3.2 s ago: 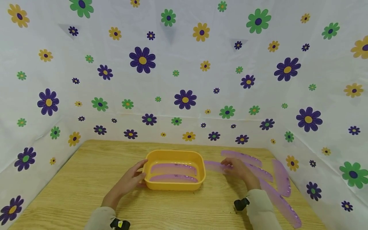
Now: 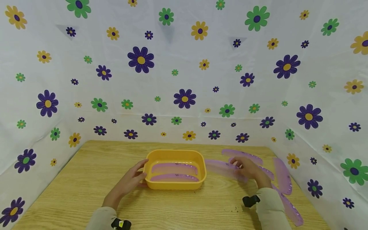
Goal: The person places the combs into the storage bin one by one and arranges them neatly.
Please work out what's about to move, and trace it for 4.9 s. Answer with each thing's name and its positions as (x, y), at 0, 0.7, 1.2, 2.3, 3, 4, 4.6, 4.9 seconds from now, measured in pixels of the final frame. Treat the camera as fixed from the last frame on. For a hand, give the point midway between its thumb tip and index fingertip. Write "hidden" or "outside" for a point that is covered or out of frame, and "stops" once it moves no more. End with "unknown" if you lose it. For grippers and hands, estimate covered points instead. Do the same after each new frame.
translucent purple comb: (226, 169) (227, 167) (228, 164) (228, 160) (227, 158) (225, 156) (223, 156) (221, 155)
right hand: (232, 166) (233, 164) (235, 162) (236, 159) (236, 157) (234, 155) (232, 154) (231, 154)

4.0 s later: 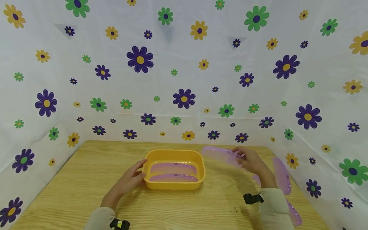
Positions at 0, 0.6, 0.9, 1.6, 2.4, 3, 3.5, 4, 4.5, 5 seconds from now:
translucent purple comb: (224, 156) (223, 156) (220, 155) (217, 156) (212, 157) (203, 160) (195, 160) (188, 164) (184, 165) (182, 166)
right hand: (233, 155) (231, 154) (230, 154) (227, 154) (222, 156) (213, 157) (205, 156) (199, 158) (193, 159) (190, 159)

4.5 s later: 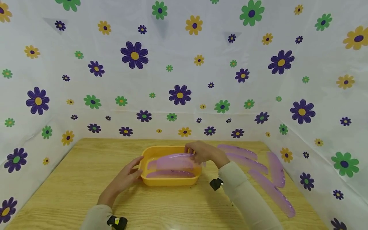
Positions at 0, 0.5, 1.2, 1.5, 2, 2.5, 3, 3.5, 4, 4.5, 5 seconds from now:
translucent purple comb: (181, 162) (178, 163) (174, 166) (171, 167) (170, 168) (170, 169) (170, 168) (170, 169) (169, 171) stops
right hand: (189, 155) (187, 156) (182, 158) (180, 159) (180, 160) (180, 161) (180, 165) (181, 166) stops

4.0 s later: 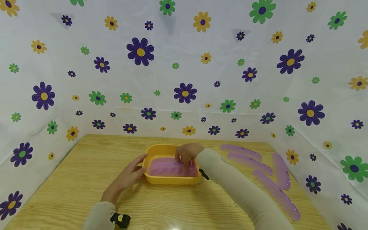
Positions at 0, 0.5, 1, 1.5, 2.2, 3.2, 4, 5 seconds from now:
right hand: (184, 165) (183, 167) (183, 167) (183, 168) (183, 165) (191, 161) (199, 163) (225, 167)

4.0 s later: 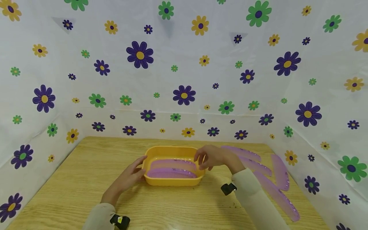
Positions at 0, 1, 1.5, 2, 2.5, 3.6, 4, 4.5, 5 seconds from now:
translucent purple comb: (276, 195) (276, 195) (276, 195) (276, 195) (276, 195) (276, 195) (276, 195) (273, 193) (266, 192)
right hand: (198, 164) (224, 168) (236, 170) (246, 172) (253, 173) (263, 175) (267, 179) (268, 182) (262, 184)

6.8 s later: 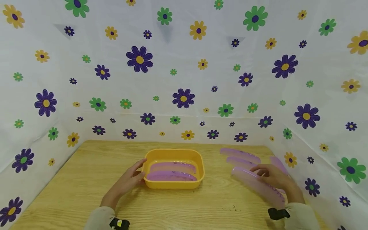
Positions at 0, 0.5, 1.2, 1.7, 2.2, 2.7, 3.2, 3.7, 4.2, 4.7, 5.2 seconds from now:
translucent purple comb: (259, 185) (250, 180) (241, 172) (234, 169) (226, 165) (219, 164) (211, 162) (204, 160) (198, 159) (192, 160) (186, 161)
right hand: (252, 173) (242, 168) (233, 161) (226, 158) (219, 156) (212, 154) (205, 153) (199, 152) (193, 152) (188, 152) (183, 151)

